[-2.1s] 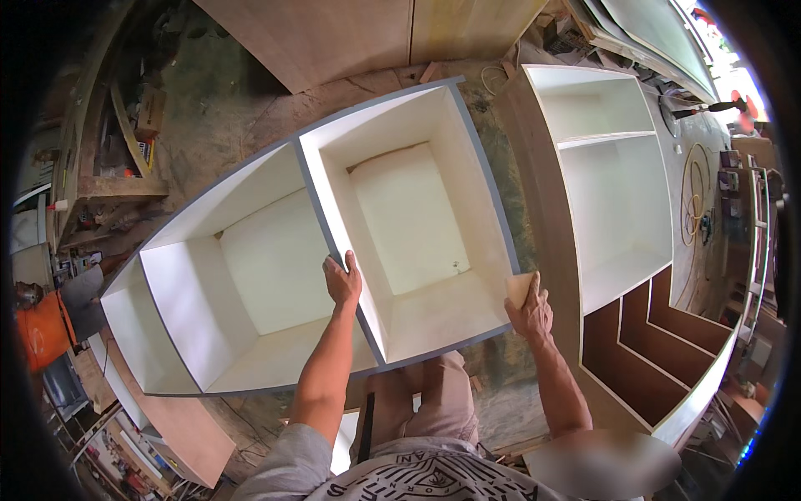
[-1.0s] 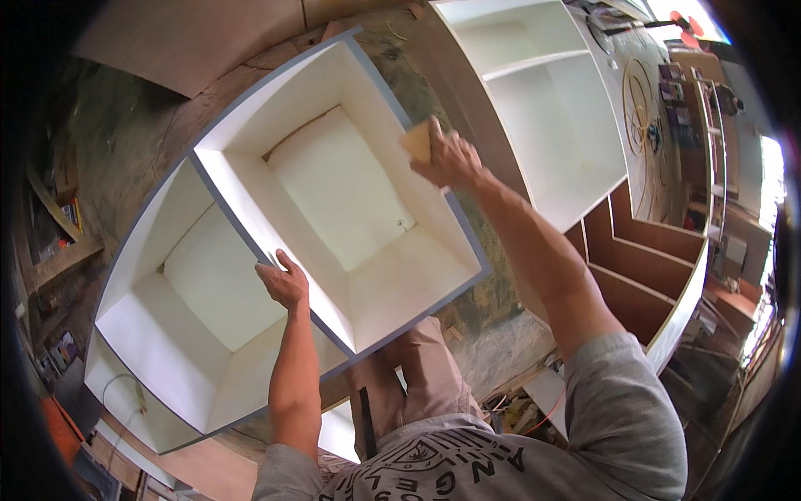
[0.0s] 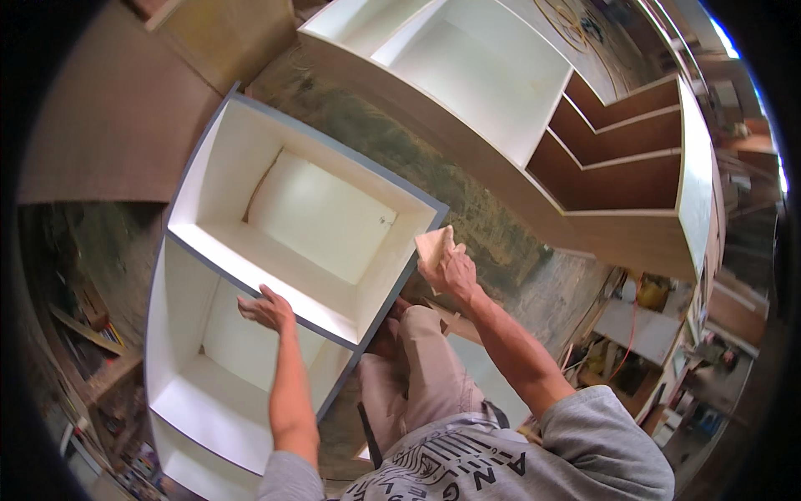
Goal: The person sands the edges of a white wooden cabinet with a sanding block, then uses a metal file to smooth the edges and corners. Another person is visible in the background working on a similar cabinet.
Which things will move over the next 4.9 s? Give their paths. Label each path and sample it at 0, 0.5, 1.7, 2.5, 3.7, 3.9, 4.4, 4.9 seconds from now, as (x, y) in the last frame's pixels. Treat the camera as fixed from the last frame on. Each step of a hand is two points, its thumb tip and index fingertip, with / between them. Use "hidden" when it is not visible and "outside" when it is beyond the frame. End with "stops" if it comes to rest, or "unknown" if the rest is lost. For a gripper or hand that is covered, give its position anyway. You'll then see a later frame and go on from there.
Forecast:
small wooden sanding block: (433, 250) (448, 363) (409, 378) (361, 450) (353, 461) (386, 462) (416, 466) (457, 467)
left hand: (261, 285)/(240, 297) (376, 333)/(358, 320) (364, 318)/(349, 312) (360, 290)/(348, 266) (331, 252)/(326, 228) (334, 250)/(331, 223) (361, 407)/(360, 393) (348, 429)/(342, 428)
right hand: (422, 265)/(456, 228) (439, 362)/(460, 366) (402, 377)/(433, 374) (353, 452)/(379, 445) (355, 457)/(363, 465) (391, 459)/(391, 463) (422, 462)/(418, 468) (463, 464)/(460, 465)

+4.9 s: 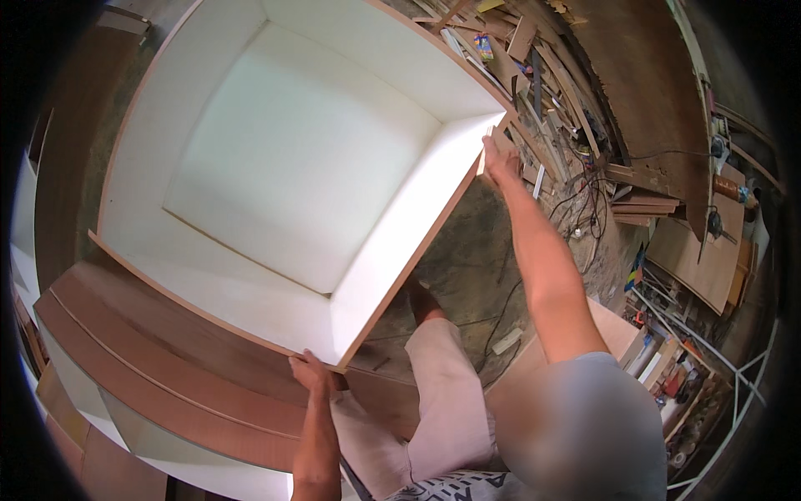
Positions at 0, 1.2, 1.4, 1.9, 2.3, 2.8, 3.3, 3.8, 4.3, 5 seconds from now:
small wooden sanding block: (493, 150) (368, 335) (372, 348) (361, 355) (355, 357) (348, 355) (315, 350) (161, 259) (113, 223) (277, 292)
left hand: (305, 350)/(304, 356) (310, 355)/(319, 341) (314, 357)/(324, 343) (348, 358)/(347, 352) (346, 359)/(347, 353) (338, 358)/(336, 354) (289, 350)/(297, 334) (239, 301)/(243, 296) (240, 304)/(244, 301) (234, 313)/(239, 312)
right hand: (483, 137)/(495, 142) (349, 328)/(394, 314) (358, 356)/(386, 317) (372, 364)/(342, 331) (368, 365)/(335, 335) (359, 366)/(333, 331) (312, 358)/(297, 312) (159, 279)/(152, 229) (108, 247)/(113, 210) (274, 311)/(268, 253)

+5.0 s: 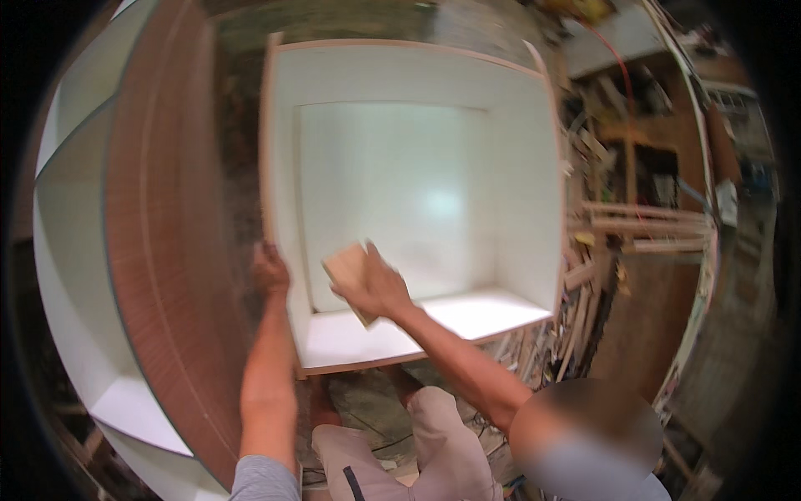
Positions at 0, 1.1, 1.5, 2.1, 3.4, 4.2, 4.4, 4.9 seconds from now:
small wooden sanding block: (350, 277) (559, 296) (560, 300) (554, 263) (564, 198) (560, 130) (548, 101) (552, 119)
left hand: (271, 241)/(267, 244) (492, 322)/(472, 324) (494, 321)/(471, 324) (485, 316)/(467, 321) (483, 321)/(470, 324) (494, 342)/(491, 345) (490, 351)/(490, 354) (492, 347)/(496, 351)
right hand: (338, 286)/(372, 247) (552, 293)/(566, 286) (554, 300)/(568, 289) (547, 263)/(563, 253) (558, 195)/(574, 189) (552, 124)/(566, 124) (540, 94)/(554, 96) (545, 115)/(554, 114)

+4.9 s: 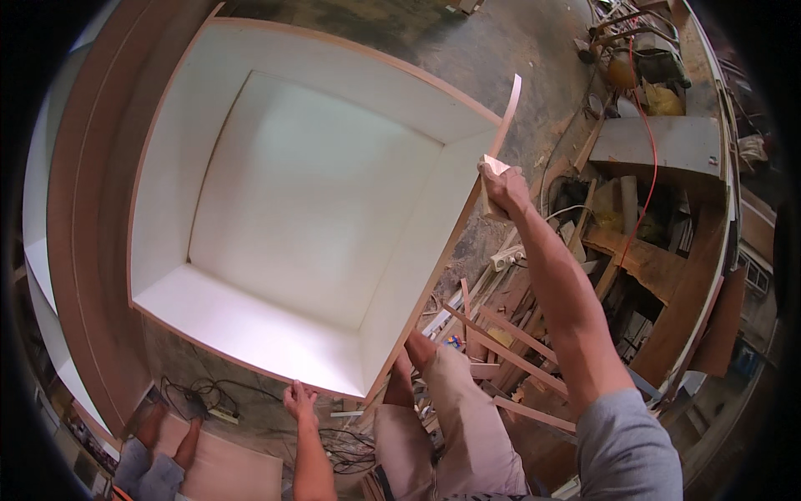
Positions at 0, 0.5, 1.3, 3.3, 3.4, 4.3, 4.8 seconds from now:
small wooden sanding block: (493, 178) (506, 154) (418, 79) (233, 20) (232, 24) (497, 134) (507, 149)
left hand: (295, 382)/(300, 388) (308, 363)/(296, 369) (451, 252)/(427, 258) (459, 250)/(431, 257) (460, 252)/(432, 261) (450, 249)/(427, 258) (450, 248)/(427, 258)
right hand: (479, 168)/(505, 174) (495, 158)/(517, 142) (414, 92)/(429, 70) (219, 32)/(236, 10) (219, 38)/(239, 17) (492, 144)/(508, 119) (491, 144)/(519, 139)

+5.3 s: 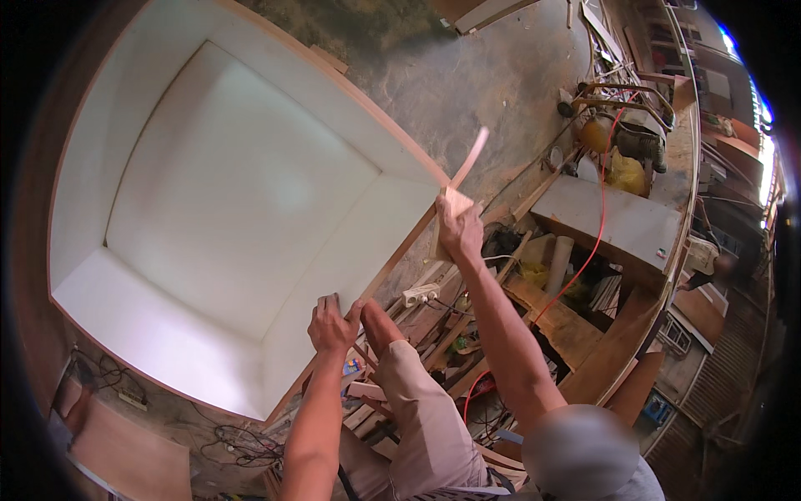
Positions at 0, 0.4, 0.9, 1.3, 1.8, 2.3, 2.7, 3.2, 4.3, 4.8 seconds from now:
small wooden sanding block: (453, 213) (456, 205) (432, 235) (423, 243) (403, 283) (396, 281) (349, 333) (279, 408) (343, 330) (444, 202)
left hand: (360, 301)/(336, 298) (359, 299)/(335, 297) (361, 300)/(338, 297) (347, 317)/(346, 312) (315, 366)/(309, 355) (308, 379)/(301, 370) (323, 400)/(326, 397) (293, 407)/(302, 398) (371, 332)/(373, 323) (449, 221)/(458, 228)
right hand: (441, 195)/(471, 208) (444, 185)/(473, 205) (418, 226)/(450, 230) (403, 236)/(437, 244) (403, 301)/(406, 262) (405, 294)/(392, 260) (360, 343)/(345, 314) (289, 409)/(271, 395) (353, 329)/(338, 312) (450, 225)/(448, 184)

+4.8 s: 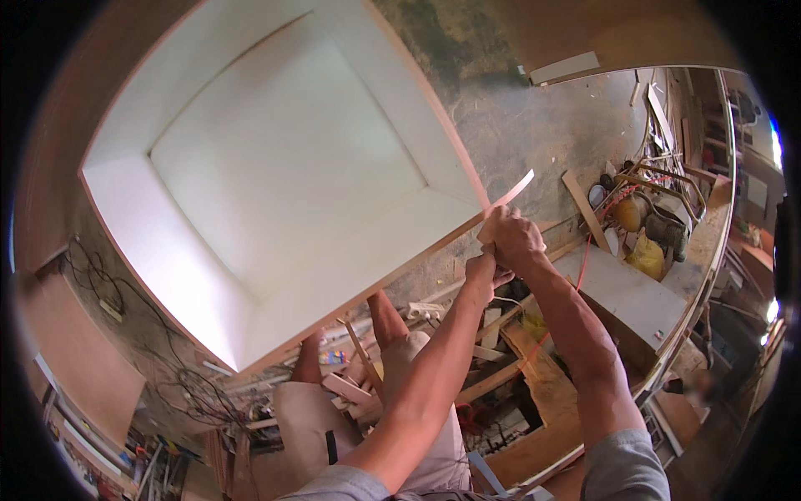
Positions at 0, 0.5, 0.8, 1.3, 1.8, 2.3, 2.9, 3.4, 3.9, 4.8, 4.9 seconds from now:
small wooden sanding block: (491, 228) (491, 229) (489, 209) (441, 60) (371, 197) (309, 352) (320, 337) (259, 370) (282, 395) (222, 367) (194, 368)
left hand: (488, 247)/(492, 257) (403, 306)/(385, 278) (402, 301)/(383, 281) (399, 301)/(382, 288) (302, 412)/(299, 406) (249, 426)/(255, 423) (256, 447)/(271, 446) (193, 435)/(205, 435) (207, 434)/(216, 436) (209, 445)/(221, 448) (231, 443)/(242, 445)
right hand: (489, 249)/(499, 213) (482, 218)/(505, 229) (476, 203)/(506, 198) (436, 57)/(455, 46) (325, 273)/(333, 247) (279, 359)/(292, 344) (287, 333)/(308, 334) (243, 377)/(271, 353) (275, 399)/(301, 399) (207, 373)/(236, 360) (182, 366)/(201, 369)

